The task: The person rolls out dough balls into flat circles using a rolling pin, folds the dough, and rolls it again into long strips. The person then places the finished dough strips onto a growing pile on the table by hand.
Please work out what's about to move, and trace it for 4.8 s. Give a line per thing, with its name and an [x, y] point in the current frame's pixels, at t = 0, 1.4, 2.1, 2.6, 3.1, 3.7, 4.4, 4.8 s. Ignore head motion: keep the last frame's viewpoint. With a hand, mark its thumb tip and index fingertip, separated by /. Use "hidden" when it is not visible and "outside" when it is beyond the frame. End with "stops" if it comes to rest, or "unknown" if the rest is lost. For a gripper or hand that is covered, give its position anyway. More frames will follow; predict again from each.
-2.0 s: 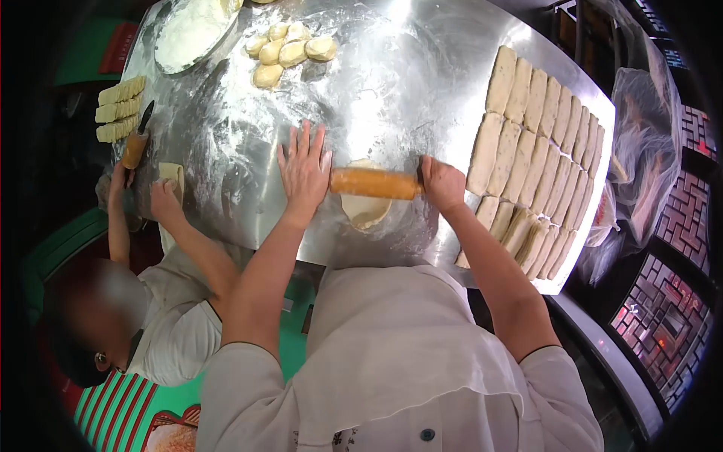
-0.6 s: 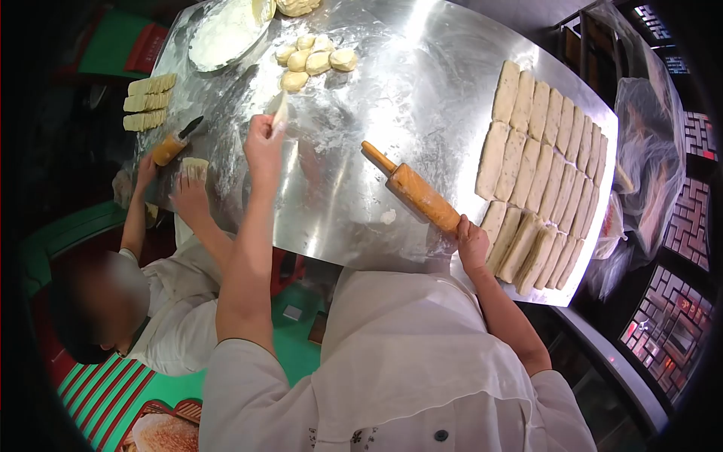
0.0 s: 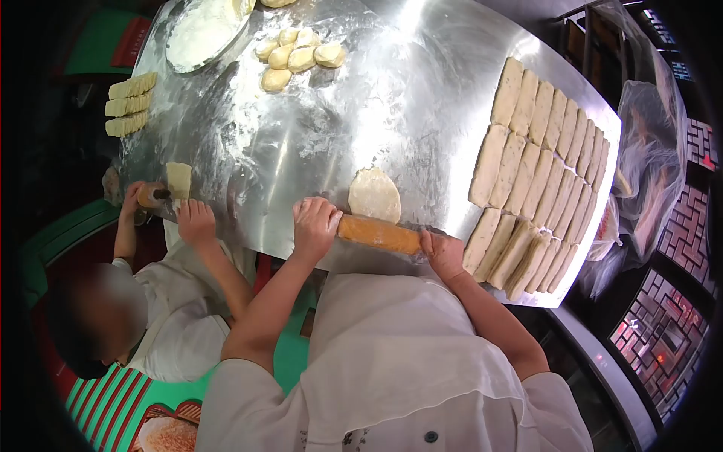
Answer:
large wooden rolling pin: [380, 235] [365, 163] [375, 152] [385, 240] [436, 169] stops
speckled dough piece: [374, 198] [374, 198] [374, 198] [374, 198] [375, 194] [381, 217] [381, 210] [379, 204]
left hand: [336, 210]/[333, 212] [312, 137]/[309, 146] [325, 120]/[319, 134] [342, 238]/[338, 239] [355, 138]/[350, 130] [375, 221]/[372, 218] [370, 211]/[366, 207] [389, 243]/[396, 227]
right hand: [423, 232]/[427, 244] [412, 132]/[417, 139] [420, 119]/[428, 131] [424, 220]/[431, 231] [452, 204]/[441, 218] stops

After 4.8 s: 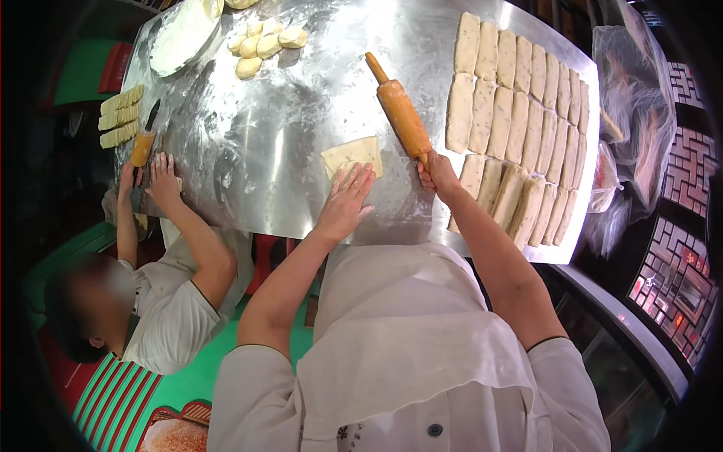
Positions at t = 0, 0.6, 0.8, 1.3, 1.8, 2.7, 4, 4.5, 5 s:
large wooden rolling pin: [403, 120] [403, 120] [403, 120] [401, 119] [401, 120] [399, 119] [346, 193] [342, 179] [337, 130]
speckled dough piece: [352, 159] [364, 175] [365, 182] [357, 176] [365, 183] [301, 130] [320, 160] stops
left hand: [369, 199]/[373, 180] [358, 183]/[358, 173] [361, 189]/[359, 181] [387, 152]/[374, 124] [363, 196]/[360, 173] [300, 125]/[293, 123] [303, 175]/[296, 191] [297, 165]/[295, 175] [290, 110]/[286, 127]
right hand: [428, 151]/[424, 168] [428, 152]/[424, 169] [428, 151]/[424, 169] [428, 151]/[423, 169] [426, 146]/[423, 169] [426, 145]/[424, 170] [392, 175]/[395, 177] [388, 151]/[397, 166] [385, 98]/[391, 104]

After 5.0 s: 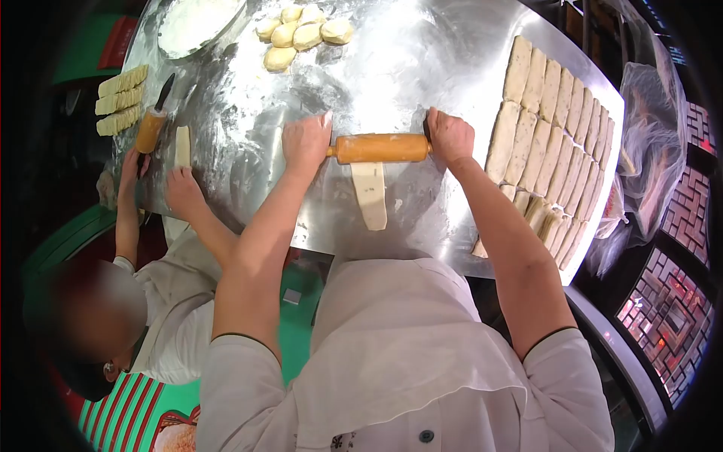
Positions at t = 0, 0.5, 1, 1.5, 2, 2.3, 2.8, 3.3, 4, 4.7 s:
large wooden rolling pin: [382, 148] [388, 222] [439, 187] [421, 179] [368, 163] [375, 145] [393, 123] [401, 126] stops
speckled dough piece: [368, 188] [368, 188] [375, 193] [349, 156] [349, 156] [349, 156] [346, 154] [410, 211] [516, 233] [509, 254]
left hand: [330, 117]/[321, 134] [342, 211]/[335, 217] [363, 157]/[352, 143] [282, 142]/[269, 132] [321, 137]/[316, 111] [319, 123]/[313, 100] [309, 149]/[297, 143] [390, 182]/[383, 172] [528, 204]/[526, 195] [442, 232]/[443, 222]
right hand: [433, 117]/[437, 124] [432, 202]/[436, 214] [466, 219]/[463, 224] [451, 209]/[460, 197] [409, 158]/[414, 160] [423, 143]/[423, 138] [421, 140]/[429, 127] [415, 226]/[411, 218] [501, 256]/[495, 252] [499, 214]/[500, 208]

